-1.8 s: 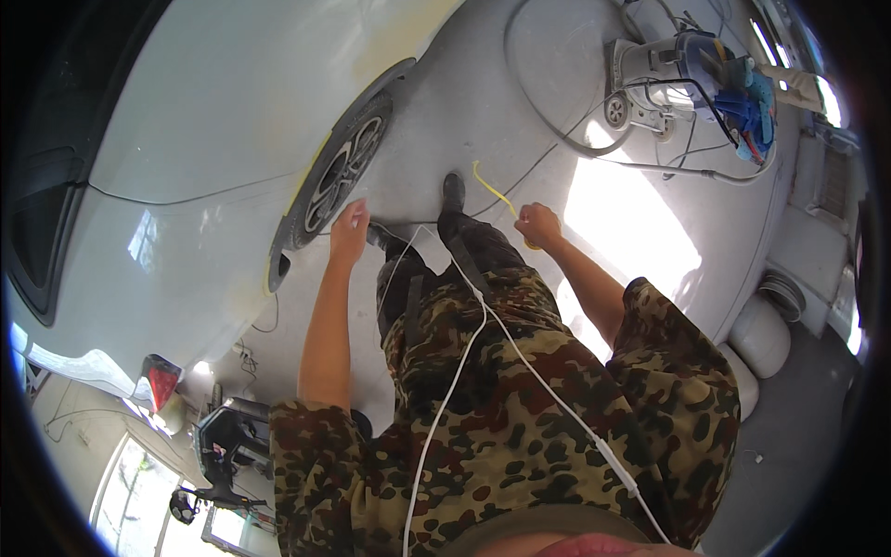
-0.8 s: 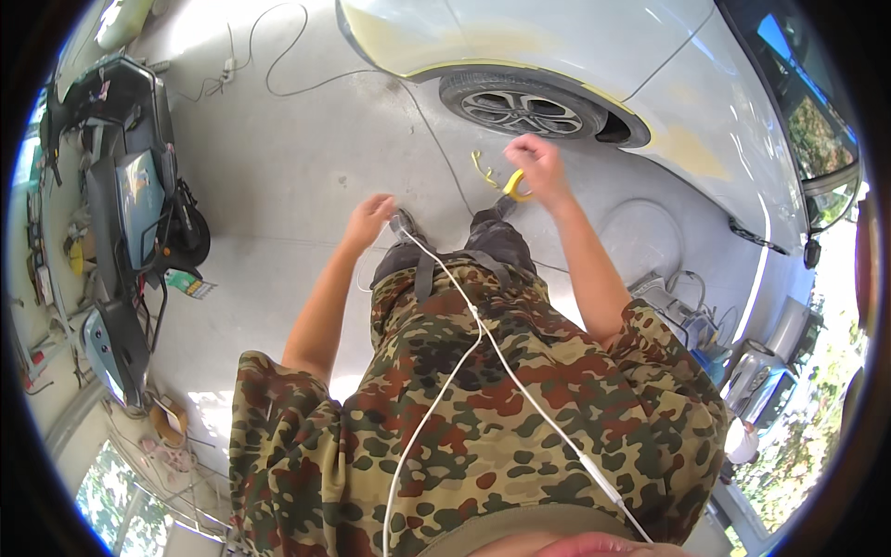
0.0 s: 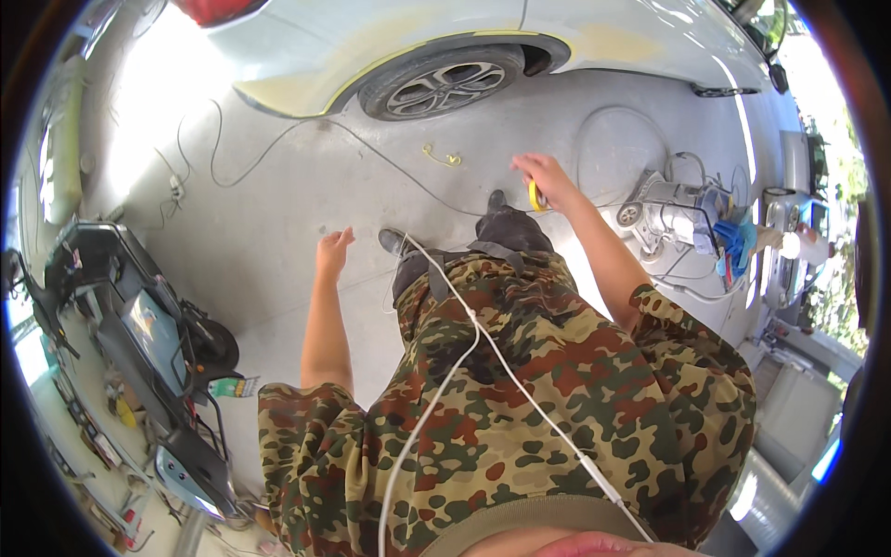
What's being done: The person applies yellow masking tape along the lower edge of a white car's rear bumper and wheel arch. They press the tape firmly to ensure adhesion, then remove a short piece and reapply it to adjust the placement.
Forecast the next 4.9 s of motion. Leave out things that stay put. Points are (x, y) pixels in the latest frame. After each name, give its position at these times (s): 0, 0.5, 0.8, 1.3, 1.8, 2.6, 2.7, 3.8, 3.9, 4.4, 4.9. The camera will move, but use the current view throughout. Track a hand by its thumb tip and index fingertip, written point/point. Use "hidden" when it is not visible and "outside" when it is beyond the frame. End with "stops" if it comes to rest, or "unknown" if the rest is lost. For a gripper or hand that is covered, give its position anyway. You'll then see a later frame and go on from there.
roll of yellow masking tape: (536, 195) (604, 307) (605, 262) (615, 324) (622, 279) (625, 128) (626, 122) (581, 57) (575, 56) (570, 51) (584, 37)
left hand: (349, 234)/(350, 242) (426, 303)/(420, 306) (480, 278)/(471, 279) (445, 246)/(434, 248) (444, 187)/(440, 211) (488, 162)/(481, 177) (493, 162)/(486, 177) (548, 60)/(545, 49) (550, 51)/(549, 42) (559, 50)/(559, 48) (538, 18)/(533, 20)
right hand: (519, 163)/(516, 175) (600, 287)/(598, 295) (601, 243)/(598, 249) (613, 304)/(609, 308) (602, 255)/(603, 272) (624, 115)/(622, 119) (625, 111)/(623, 113) (581, 60)/(589, 61) (575, 59)/(582, 61) (564, 55)/(573, 56) (574, 38)/(573, 32)

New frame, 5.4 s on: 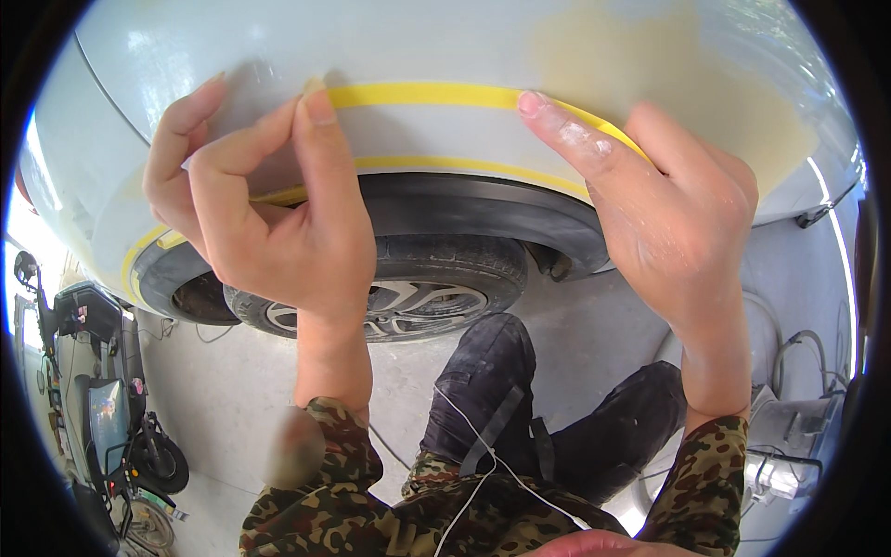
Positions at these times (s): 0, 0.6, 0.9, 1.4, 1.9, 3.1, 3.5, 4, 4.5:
roll of yellow masking tape: (615, 138) (609, 137) (605, 136) (672, 175) (686, 175) (691, 191) (690, 190) (701, 215) (698, 195)
left hand: (311, 103)/(298, 114) (308, 102)/(260, 109) (396, 149)/(302, 69) (426, 219)/(467, 151) (415, 226)/(451, 155) (462, 239)/(523, 174) (447, 236)/(505, 166) (440, 223)/(477, 148) (457, 231)/(505, 160)
right hand: (604, 159)/(543, 103) (600, 163)/(543, 106) (591, 155)/(538, 103) (626, 182)/(606, 150) (670, 175)/(647, 139) (665, 182)/(639, 138) (668, 185)/(639, 142) (676, 207)/(662, 170) (671, 195)/(656, 151)

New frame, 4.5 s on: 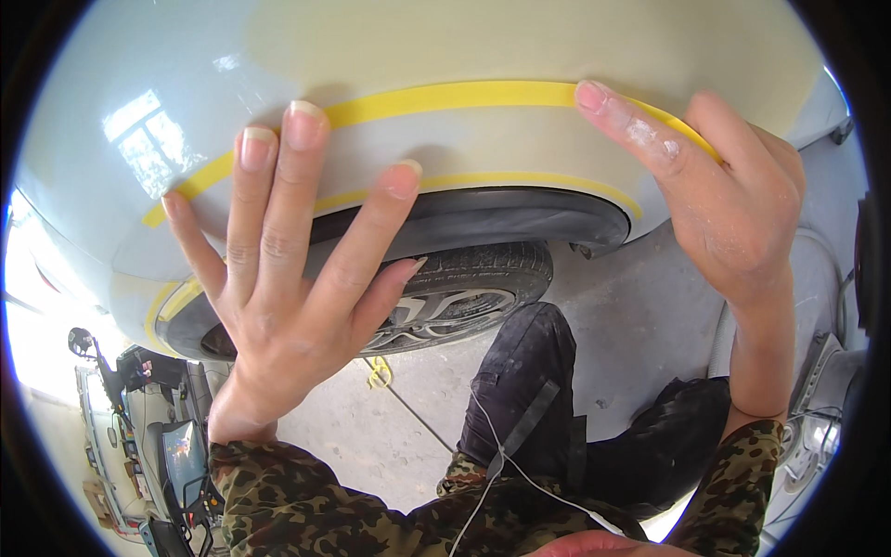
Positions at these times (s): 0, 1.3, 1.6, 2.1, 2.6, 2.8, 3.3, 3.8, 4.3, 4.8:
roll of yellow masking tape: (686, 136) (713, 171) (718, 178) (710, 166) (715, 164) (725, 177) (746, 212) (735, 165) (723, 157) (720, 159)
left hand: (398, 254)/(397, 173) (448, 254)/(488, 173) (443, 259)/(483, 176) (445, 269)/(481, 180) (461, 269)/(505, 187) (420, 252)/(435, 160) (409, 253)/(433, 166) (414, 259)/(468, 177) (416, 265)/(480, 200) (447, 260)/(503, 185)
right hand: (654, 144)/(593, 90) (673, 182)/(640, 143) (697, 178)/(685, 149) (692, 165)/(669, 133) (700, 170)/(674, 133) (705, 174)/(679, 141) (721, 206)/(714, 186) (715, 175)/(690, 131) (709, 167)/(683, 123) (708, 171)/(680, 126)

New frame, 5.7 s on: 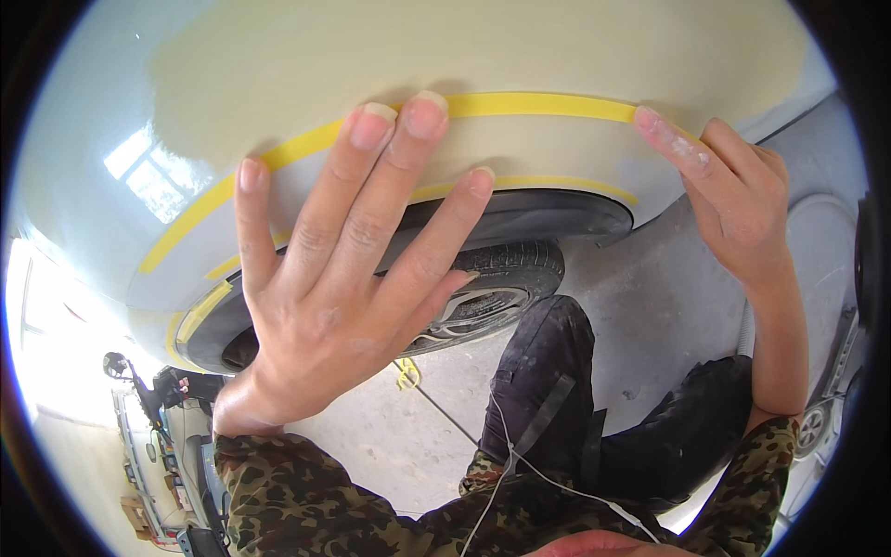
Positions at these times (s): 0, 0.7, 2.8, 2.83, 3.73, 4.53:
roll of yellow masking tape: (695, 145) (681, 146) hidden hidden (769, 250) (714, 137)
left hand: (436, 268)/(470, 184) (467, 266)/(493, 180) (386, 272)/(388, 225) (377, 261)/(368, 208) (367, 252)/(360, 184) (362, 261)/(354, 193)
right hand: (687, 155)/(641, 111) (682, 166)/(636, 119) (671, 164)/(623, 122) (673, 164)/(623, 123) (735, 235)/(730, 235) (708, 142)/(655, 103)

